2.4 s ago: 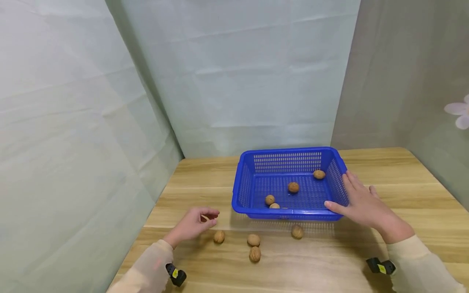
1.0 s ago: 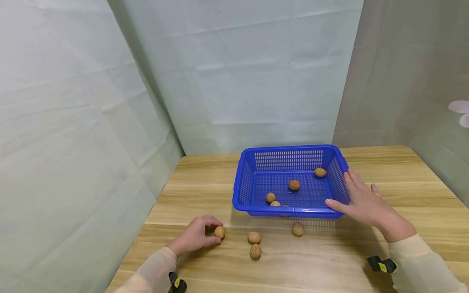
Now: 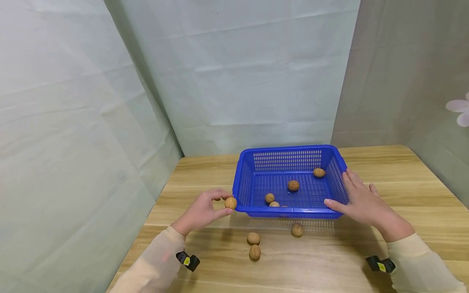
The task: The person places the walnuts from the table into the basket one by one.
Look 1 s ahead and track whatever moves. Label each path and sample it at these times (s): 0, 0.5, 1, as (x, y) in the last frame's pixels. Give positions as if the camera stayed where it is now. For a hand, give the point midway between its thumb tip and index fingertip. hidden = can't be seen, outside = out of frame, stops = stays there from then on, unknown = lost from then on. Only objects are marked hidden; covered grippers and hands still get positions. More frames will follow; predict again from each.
brown walnut: (231, 203) (249, 181) (265, 159)
left hand: (226, 204) (244, 183) (260, 161)

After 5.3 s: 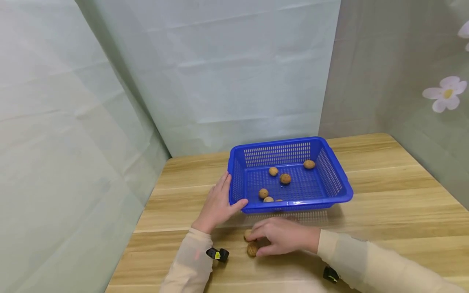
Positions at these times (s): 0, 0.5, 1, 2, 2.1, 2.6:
brown walnut: (252, 249) (253, 257) (253, 259) (275, 218) (284, 200) (305, 147)
right hand: (244, 250) (244, 258) (247, 261) (268, 223) (278, 206) (298, 152)

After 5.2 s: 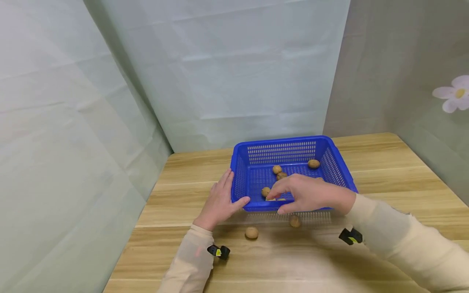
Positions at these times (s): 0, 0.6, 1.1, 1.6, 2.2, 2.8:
brown walnut: (251, 233) (251, 233) (252, 233) (253, 238) (258, 238) (280, 188)
right hand: (265, 208) (246, 237) (242, 238) (243, 241) (248, 242) (270, 191)

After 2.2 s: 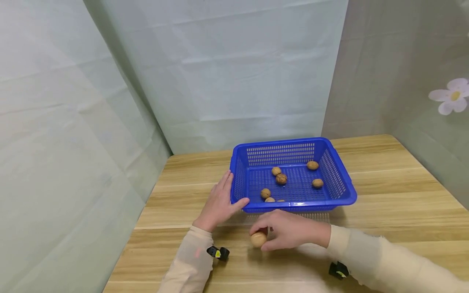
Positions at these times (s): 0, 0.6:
brown walnut: (258, 239) (279, 189)
right hand: (248, 243) (270, 192)

